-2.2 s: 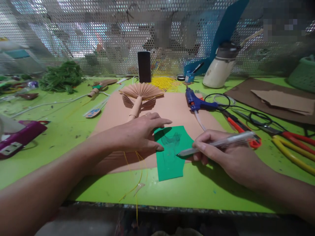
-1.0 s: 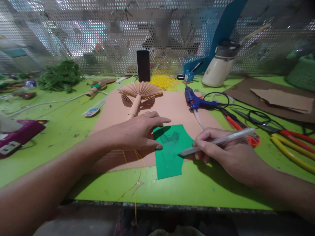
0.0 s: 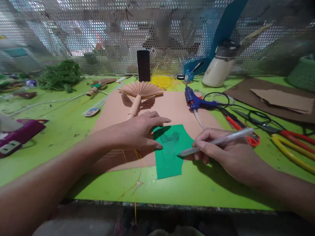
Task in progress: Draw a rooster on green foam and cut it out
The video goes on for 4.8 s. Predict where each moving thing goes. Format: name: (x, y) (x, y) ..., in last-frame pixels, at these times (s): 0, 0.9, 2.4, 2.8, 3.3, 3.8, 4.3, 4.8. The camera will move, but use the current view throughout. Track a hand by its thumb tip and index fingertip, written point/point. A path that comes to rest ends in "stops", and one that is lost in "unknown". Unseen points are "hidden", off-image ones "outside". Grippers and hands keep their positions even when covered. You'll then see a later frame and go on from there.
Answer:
right hand: (194, 144)/(199, 155) (195, 141)/(202, 156) (190, 142)/(193, 157) (190, 140)/(192, 155) (189, 144)/(189, 157) (190, 142)/(190, 155) (189, 143)/(190, 155) (191, 141)/(193, 155)

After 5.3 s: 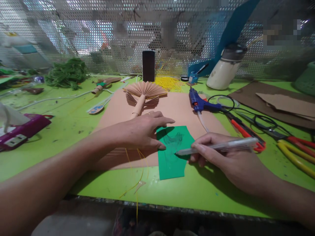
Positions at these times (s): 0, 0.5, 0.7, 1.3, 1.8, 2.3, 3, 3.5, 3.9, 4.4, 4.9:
silver pen: (217, 147) (215, 148) (216, 147) (218, 147) (220, 147) (218, 146) (221, 142) stops
right hand: (193, 143)/(192, 156) (192, 145)/(192, 158) (192, 144)/(193, 158) (194, 142)/(194, 157) (195, 142)/(196, 158) (193, 143)/(195, 157) (197, 138)/(202, 151) stops

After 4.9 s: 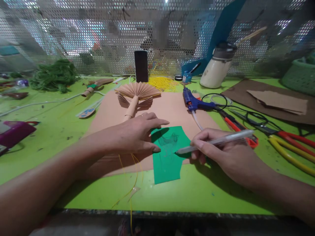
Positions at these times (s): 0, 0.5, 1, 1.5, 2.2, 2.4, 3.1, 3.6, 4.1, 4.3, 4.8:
silver pen: (214, 143) (215, 143) (216, 143) (214, 144) (219, 136) (217, 141) (213, 145) (216, 141) (213, 144) stops
right hand: (191, 140)/(197, 154) (190, 140)/(197, 155) (192, 140)/(198, 155) (190, 141)/(195, 155) (195, 132)/(195, 145) (193, 138)/(194, 149) (191, 143)/(193, 155) (192, 137)/(196, 150) (191, 141)/(195, 154) stops

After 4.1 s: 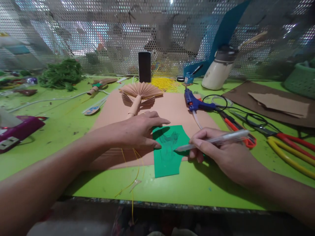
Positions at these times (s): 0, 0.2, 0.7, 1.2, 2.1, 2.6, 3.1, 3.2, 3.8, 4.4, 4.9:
silver pen: (212, 142) (212, 142) (212, 142) (213, 142) (213, 141) (213, 142) (214, 139) (214, 137) (216, 136) (222, 128) (194, 149)
green foam sheet with rooster drawing: (170, 151) (170, 151) (170, 151) (170, 151) (170, 151) (170, 151) (170, 151) (170, 151) (170, 153) (176, 148) (163, 140)
left hand: (159, 146)/(168, 124) (159, 146)/(168, 125) (159, 146)/(168, 125) (160, 146)/(168, 125) (159, 146)/(168, 124) (159, 146)/(168, 124) (160, 147)/(169, 125) (159, 145)/(168, 124) (155, 134)/(164, 119) (155, 127)/(166, 112) (148, 116)/(159, 102)
right hand: (190, 139)/(194, 151) (191, 139)/(195, 151) (190, 139)/(194, 152) (190, 140)/(196, 153) (191, 140)/(196, 152) (193, 141)/(195, 152) (193, 136)/(195, 148) (193, 134)/(195, 145) (195, 130)/(195, 141) (201, 118)/(194, 115) (196, 125)/(189, 114)

